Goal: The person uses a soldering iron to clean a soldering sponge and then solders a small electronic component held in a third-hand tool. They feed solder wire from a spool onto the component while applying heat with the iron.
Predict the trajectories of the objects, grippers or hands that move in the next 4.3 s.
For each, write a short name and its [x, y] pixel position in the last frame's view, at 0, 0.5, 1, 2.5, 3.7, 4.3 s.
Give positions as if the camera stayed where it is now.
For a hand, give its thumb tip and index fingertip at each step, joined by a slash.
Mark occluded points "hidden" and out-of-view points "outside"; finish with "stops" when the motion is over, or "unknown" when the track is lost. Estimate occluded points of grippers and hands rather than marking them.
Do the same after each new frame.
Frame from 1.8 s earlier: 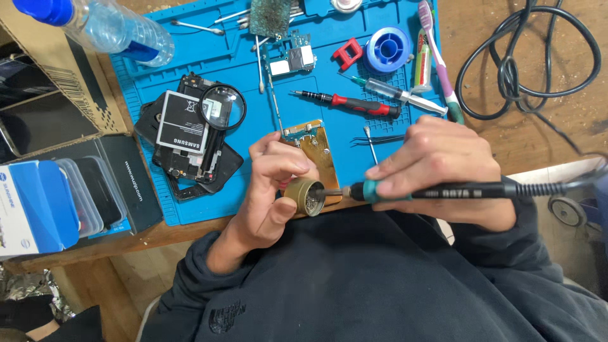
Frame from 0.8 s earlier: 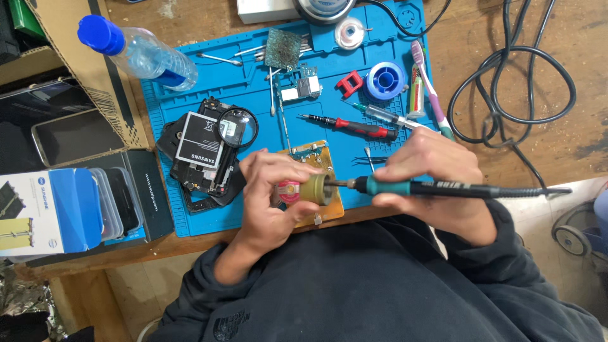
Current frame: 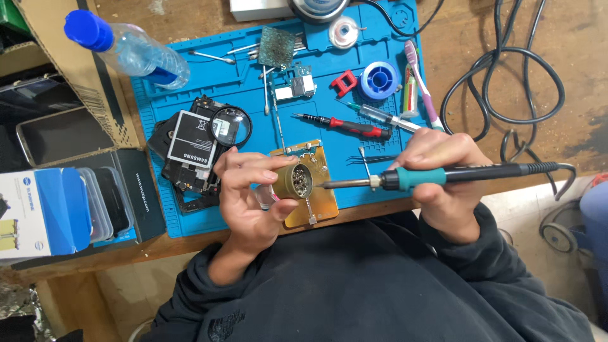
black and teal soldering iron: [432, 177] [422, 183] [412, 187] [394, 193] [417, 203] [398, 193]
round tin of brass wool tip cleaner: [294, 181] [286, 191] [293, 199] [296, 183] stops
left hand: [294, 203]/[270, 182] [284, 215]/[267, 188] [288, 225]/[272, 191] [292, 203]/[270, 178] [292, 196]/[277, 170] [293, 197]/[276, 172]
right hand: [421, 191]/[415, 165] [408, 201]/[418, 176] [395, 204]/[399, 180] [369, 201]/[367, 191] [398, 211]/[389, 207] [370, 204]/[365, 192]

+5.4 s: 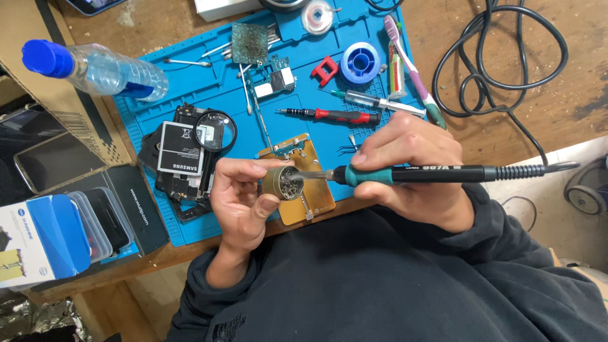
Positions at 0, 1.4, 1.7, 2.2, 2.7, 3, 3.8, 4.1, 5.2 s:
black and teal soldering iron: [389, 176] [391, 173] [378, 176] [370, 193] [399, 169] [391, 172] [395, 182] [368, 183] [369, 186]
left hand: [272, 199]/[259, 174] [274, 204]/[258, 178] [274, 206]/[261, 179] [274, 202]/[260, 179] [268, 203]/[258, 179] [267, 203]/[257, 179] [258, 200]/[249, 177] [267, 201]/[256, 178] [265, 199]/[257, 180]
right hand: [355, 192]/[359, 164] [362, 189]/[364, 165] [347, 195]/[349, 172] [337, 206]/[332, 196] [360, 185]/[359, 160] [354, 189]/[354, 163] [359, 197]/[358, 169] [330, 198]/[330, 175] [334, 198]/[330, 180]

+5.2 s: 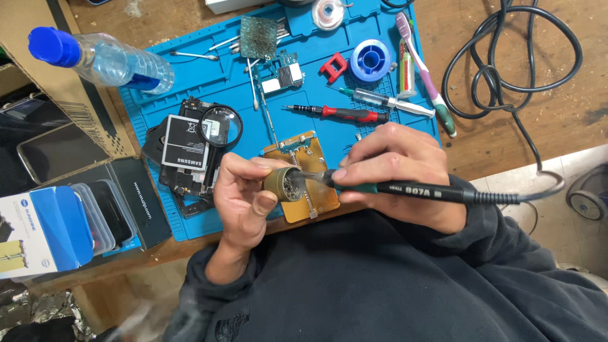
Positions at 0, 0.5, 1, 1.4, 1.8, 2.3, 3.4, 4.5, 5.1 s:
black and teal soldering iron: [377, 185] [389, 176] [378, 188] [381, 181] [367, 184] [397, 181] [378, 176] [385, 160] [412, 143]
round tin of brass wool tip cleaner: [285, 184] [284, 181] [275, 182] [277, 180] [280, 179] [277, 183] [287, 188] [288, 187] [251, 174]
left hand: [270, 195]/[262, 176] [267, 194]/[260, 171] [256, 192]/[256, 168] [257, 190]/[259, 166] [262, 191]/[258, 171] [255, 195]/[259, 168] [280, 207]/[271, 181] [307, 202]/[282, 191] [261, 193]/[241, 156]
right hand: [341, 196]/[337, 178] [350, 192]/[355, 163] [343, 195]/[339, 186] [344, 191]/[347, 178] [328, 196]/[331, 177] [363, 198]/[355, 177] [346, 195]/[340, 180] [349, 178]/[350, 156] [403, 157]/[386, 135]

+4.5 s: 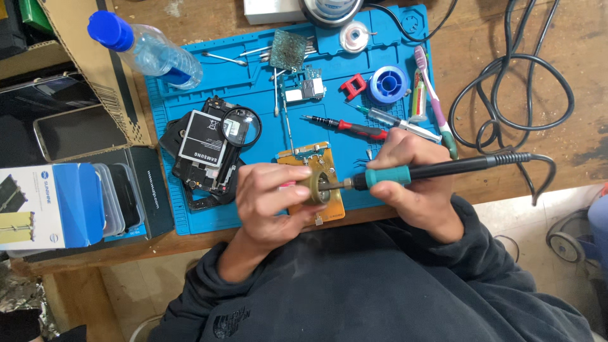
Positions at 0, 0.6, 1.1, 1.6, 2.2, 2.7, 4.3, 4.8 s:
black and teal soldering iron: [404, 175] [431, 162] [444, 169] [443, 149] [482, 133] [486, 136] [455, 123] [473, 121]
round tin of brass wool tip cleaner: [314, 188] [282, 172] [291, 173] [299, 178] [341, 140] [408, 81] [394, 83] [394, 83]
left hand: [327, 206]/[307, 193] [285, 193]/[268, 156] [303, 191]/[276, 155] [316, 191]/[280, 142] [351, 160]/[353, 100] [404, 102]/[423, 39] unknown
right hand: [370, 187]/[370, 168] [423, 173]/[406, 153] [423, 183]/[421, 154] [412, 163]/[406, 165] [437, 154]/[453, 142] [441, 156]/[455, 144] [422, 140]/[436, 130] [455, 132]/[454, 133]

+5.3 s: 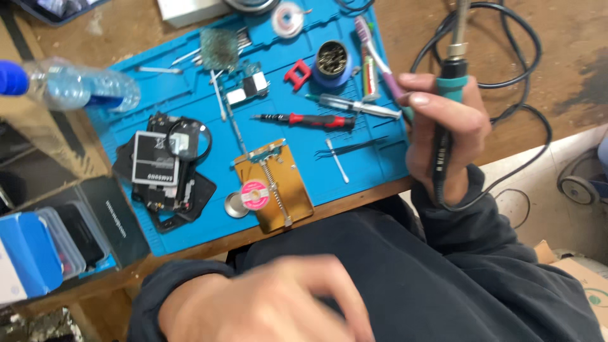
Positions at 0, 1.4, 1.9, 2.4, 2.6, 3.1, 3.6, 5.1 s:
black and teal soldering iron: [450, 90] [409, 83] [470, 81] [455, 83] [416, 102] [335, 139] [309, 179] [317, 150]
round tin of brass wool tip cleaner: [332, 59] [329, 98] [308, 78] [339, 71] stops
blue solder wire spool: [331, 73] [366, 98] [404, 94] [392, 102] [358, 135] [281, 181] [268, 199] [263, 208]
left hand: outside [361, 121]/[358, 83] [332, 97]/[327, 54] [338, 96]/[348, 52] [329, 146]/[353, 86] [292, 197]/[266, 162] [286, 209]/[257, 182] [286, 224]/[263, 187]
right hand: [418, 108]/[422, 103] [347, 141]/[384, 90] [383, 119]/[440, 97] [372, 131]/[430, 101] [355, 169]/[400, 122] [294, 205]/[319, 166] [292, 214]/[291, 204] [282, 204]/[305, 180]

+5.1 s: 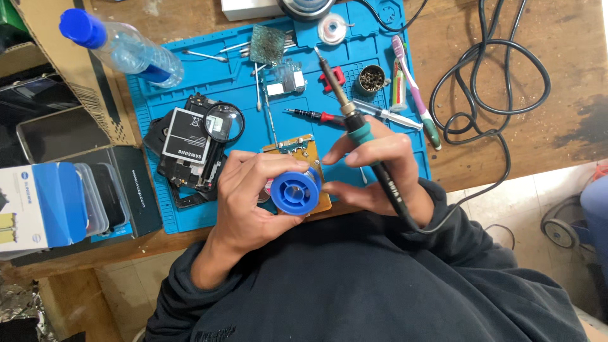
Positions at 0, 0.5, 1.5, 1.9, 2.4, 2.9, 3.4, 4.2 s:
black and teal soldering iron: [362, 138] [346, 153] [381, 140] [380, 178] [365, 175] [360, 179] stops
blue solder wire spool: [295, 191] [299, 205] [266, 187] [266, 180] [267, 176] stops
left hand: [318, 206]/[303, 169] [320, 208]/[313, 182] [279, 196]/[258, 166] [284, 183]/[262, 161] [277, 172]/[261, 161] [277, 178]/[263, 159] stops
right hand: [319, 186]/[351, 162] [315, 186]/[331, 177] [349, 177]/[364, 158] [378, 195]/[385, 168] [369, 188]/[372, 169] [361, 191]/[359, 175] [359, 193]/[357, 177] [359, 193]/[361, 181]

